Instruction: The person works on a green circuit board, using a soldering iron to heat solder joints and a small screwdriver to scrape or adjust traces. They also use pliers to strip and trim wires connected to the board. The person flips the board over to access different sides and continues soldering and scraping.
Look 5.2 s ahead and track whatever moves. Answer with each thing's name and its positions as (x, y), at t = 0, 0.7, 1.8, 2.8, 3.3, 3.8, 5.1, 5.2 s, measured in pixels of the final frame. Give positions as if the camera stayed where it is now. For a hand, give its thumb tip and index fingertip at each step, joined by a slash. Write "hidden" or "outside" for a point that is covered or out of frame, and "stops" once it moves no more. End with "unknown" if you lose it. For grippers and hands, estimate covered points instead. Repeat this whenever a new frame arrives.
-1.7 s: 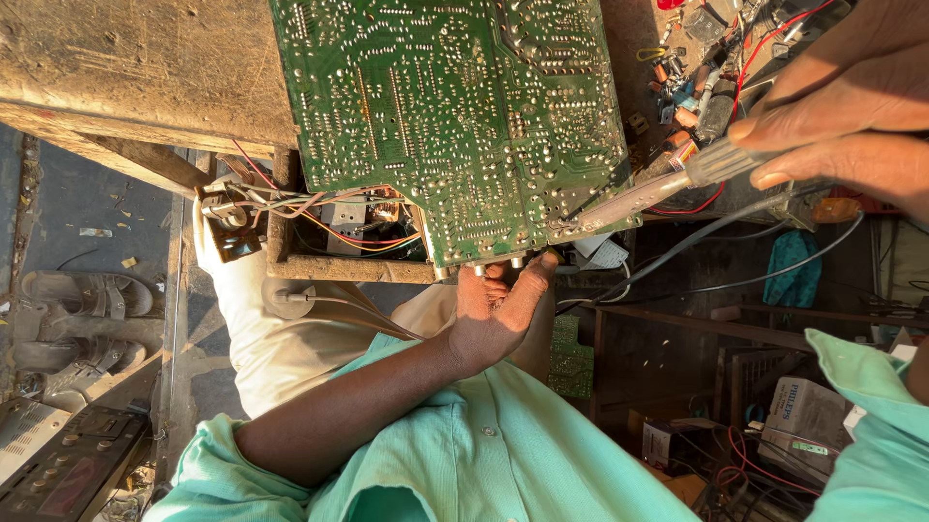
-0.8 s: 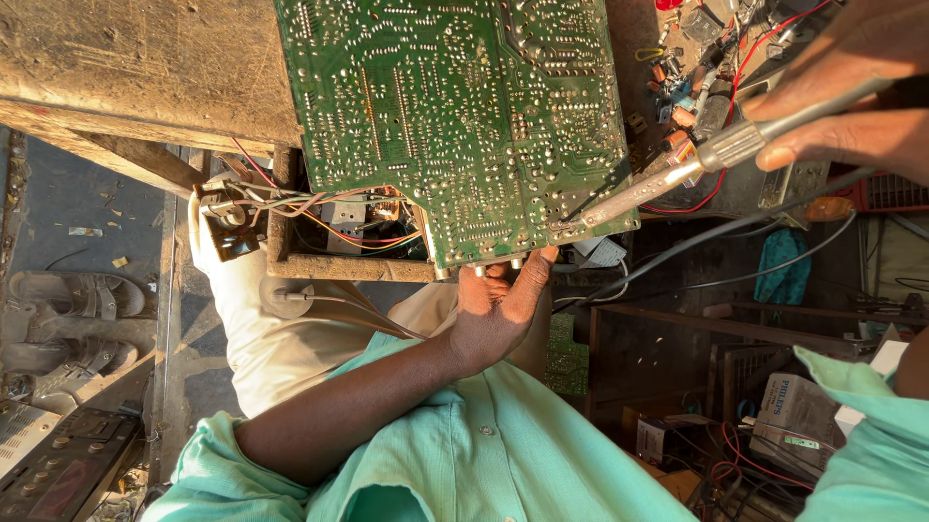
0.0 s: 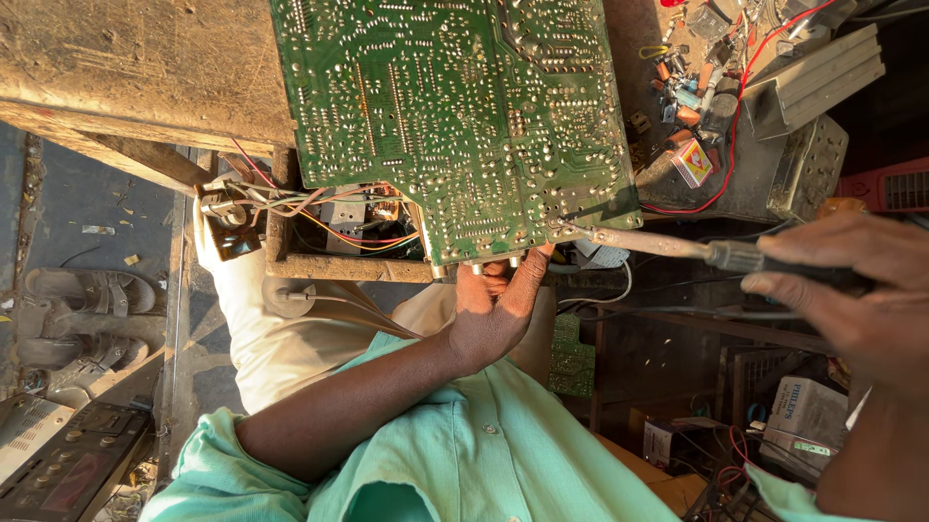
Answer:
green circuit board with wires: (457, 99) (458, 90) (462, 83) (448, 89) (464, 51) outside (428, 81) (436, 73)
soldering iron: (733, 255) (630, 356) (606, 354) (782, 329) (787, 185) (777, 174) stops
left hand: (548, 253)/(550, 244) (546, 254)/(543, 239) (550, 247)/(551, 232) (536, 248)/(522, 226) (536, 212)/(517, 232) (545, 143)/(502, 193) (396, 29)/(398, 35) (403, 30)/(394, 17)
right hand: (753, 271)/(765, 251) (631, 398)/(658, 378) (607, 373)/(628, 368) (780, 356)/(800, 345) (786, 213)/(799, 203) (769, 205)/(818, 193) (593, 295)/(620, 266) (565, 284)/(583, 252)

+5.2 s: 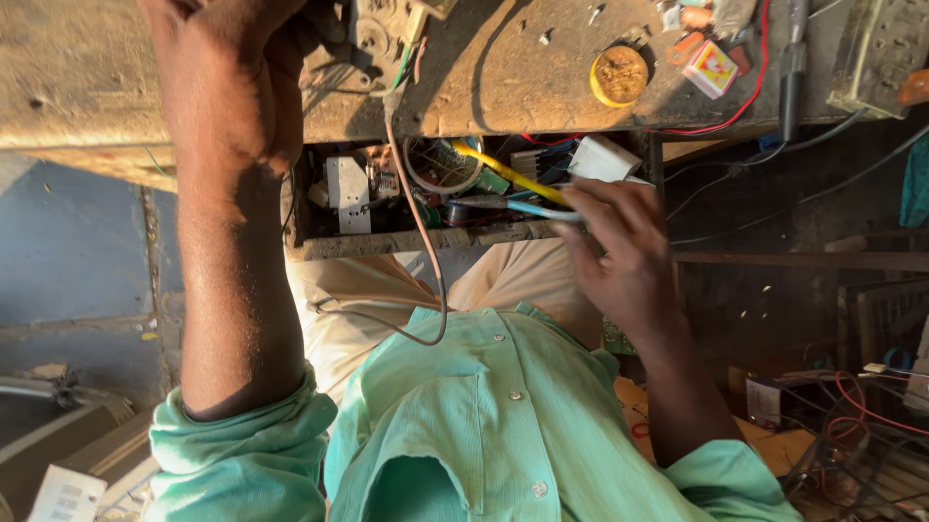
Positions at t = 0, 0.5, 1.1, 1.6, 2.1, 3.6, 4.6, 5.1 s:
green circuit board with wires: (370, 29) outside outside outside outside (315, 67) stops
wooden drawer of tools: (472, 191) (472, 191) (472, 191) (472, 191) (472, 191) (466, 185) (468, 222) (482, 224)
left hand: outside outside outside (88, 16)/outside outside (331, 214)/(271, 185) (326, 272)/(301, 240) (326, 268)/(291, 240)
right hand: (562, 224)/(572, 185) (472, 23)/outside outside (219, 96)/(133, 30) (300, 26)/outside (555, 238)/(588, 213) (509, 256)/(524, 216) (419, 232)/(378, 213)

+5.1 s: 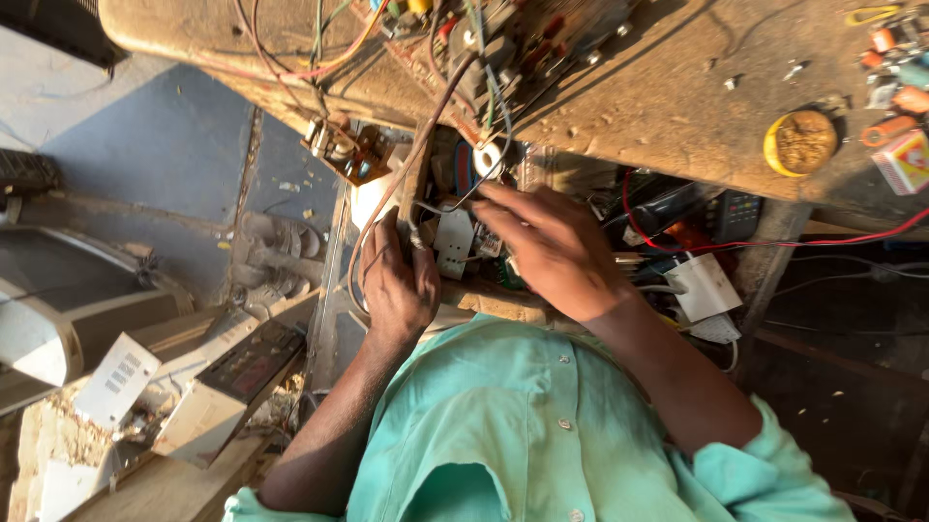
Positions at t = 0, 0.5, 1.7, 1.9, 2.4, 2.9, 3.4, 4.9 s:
green circuit board with wires: (501, 36) (501, 36) outside outside outside outside outside outside
blue and red handled pliers: hidden hidden (651, 277) (622, 270) (589, 236) (580, 194) (562, 160) (554, 132)
left hand: (415, 245)/(391, 209) (418, 240)/(380, 202) (507, 104)/(434, 2) (479, 95)/(433, 9) (469, 183)/(428, 124) (444, 134)/(419, 84) (447, 139)/(439, 105) (446, 145)/(438, 104)
right hand: (521, 237)/(488, 207) (472, 217)/(465, 195) (634, 290)/(640, 269) (602, 294)/(610, 263) (555, 291)/(545, 260) (562, 187)/(593, 122) (555, 170)/(583, 109) (579, 155)/(584, 92)

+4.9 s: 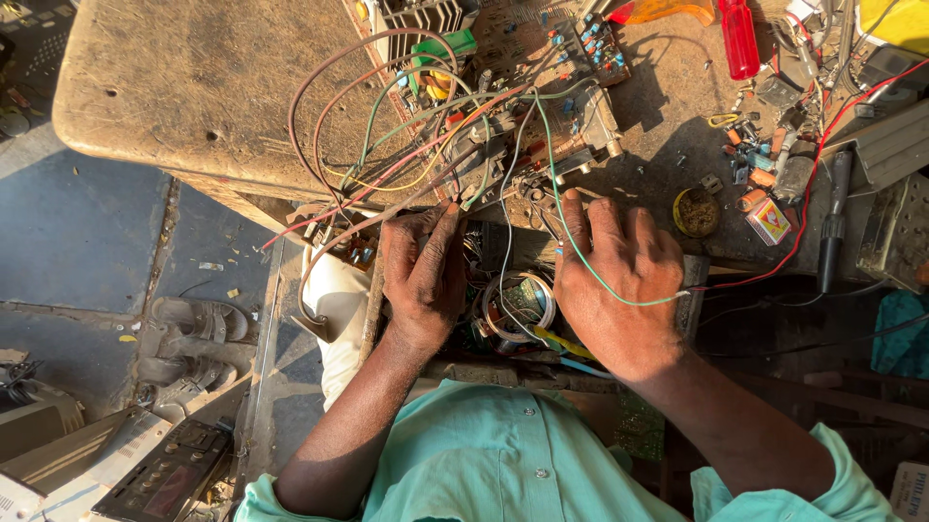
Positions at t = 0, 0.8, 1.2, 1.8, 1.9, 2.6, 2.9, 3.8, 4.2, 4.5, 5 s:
green circuit board with wires: (491, 75) (504, 85) (511, 86) (513, 93) (513, 92) (516, 90) (517, 88) (558, 83) (519, 67) (531, 67) (535, 68)
blue and red handled pliers: (555, 225) (589, 301) (604, 275) (576, 245) (575, 244) (560, 232) (557, 225) (588, 326) (585, 331) (577, 333) (566, 314)
left hand: (452, 236)/(453, 205) (463, 236)/(467, 209) (466, 236)/(469, 207) (467, 239)/(472, 210) (467, 240)/(472, 208) (469, 236)/(471, 208) (468, 237)/(471, 209) (567, 220)/(580, 174) (531, 167)/(502, 164) (529, 152)/(498, 159) (527, 174)/(513, 163)
right hand: (576, 243)/(578, 194) (583, 322)/(563, 306) (591, 299)/(592, 290) (571, 254)/(599, 196) (566, 251)/(596, 194) (561, 252)/(586, 194) (571, 247)/(589, 194) (587, 314)/(563, 316) (577, 347)/(568, 331) (565, 349)/(554, 327) (573, 329)/(580, 308)

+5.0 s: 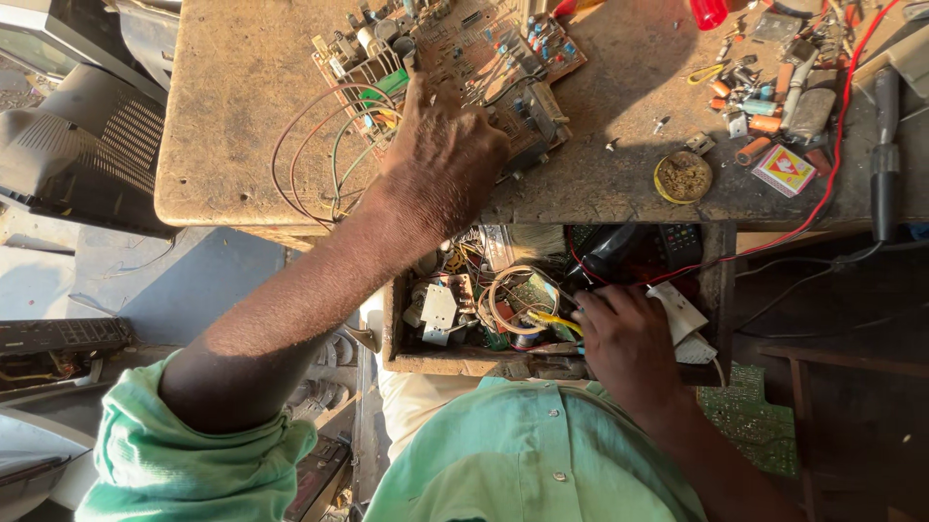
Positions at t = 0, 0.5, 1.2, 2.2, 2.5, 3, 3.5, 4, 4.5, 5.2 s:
green circuit board with wires: (453, 73) (461, 74) (434, 99) (435, 115) (431, 117) (436, 115) (436, 116) (442, 112) (459, 126) (448, 115)
blue and red handled pliers: (566, 302) (577, 327) (567, 309) (564, 315) (561, 317) (561, 315) (562, 315) (567, 309) (588, 317) (626, 297)
left hand: (480, 169)/(466, 162) (486, 160)/(457, 163) (453, 191)/(424, 188) (433, 217)/(418, 227) (427, 237)/(417, 230) (427, 219)/(438, 221) (440, 212)/(436, 216) (431, 201)/(423, 204) (438, 223)/(411, 208) (434, 198)/(425, 197)
right hand: (576, 316)/(579, 294) (584, 292)/(598, 260) (591, 305)/(599, 285) (585, 307)/(594, 285) (583, 308)/(594, 284) (584, 308)/(595, 284) (583, 312)/(595, 285) (599, 329)/(590, 294) (617, 318)/(607, 295) (620, 318)/(618, 295)

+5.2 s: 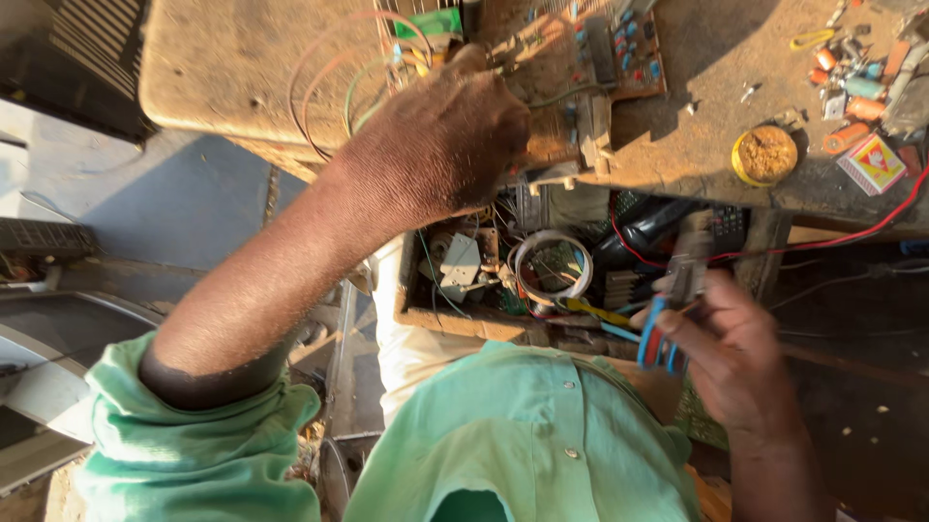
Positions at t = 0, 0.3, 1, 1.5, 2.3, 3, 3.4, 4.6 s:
green circuit board with wires: (530, 58) (535, 42) (537, 48) (542, 51) stops
blue and red handled pliers: (676, 294) (588, 302) (526, 268) (532, 264) (529, 257) (528, 257) (522, 259) (517, 261)
left hand: (490, 154)/(481, 152) (492, 147)/(489, 151) (494, 155)/(501, 156) (501, 154)/(497, 154) (492, 160)/(503, 160) (489, 162)/(507, 163) stops
right hand: (666, 316)/(667, 291) (571, 330)/(574, 308) (525, 262)/(501, 260) (534, 245)/(507, 250) (534, 237)/(508, 250) (534, 236)/(507, 250) (525, 240)/(499, 253) (518, 232)/(500, 253)

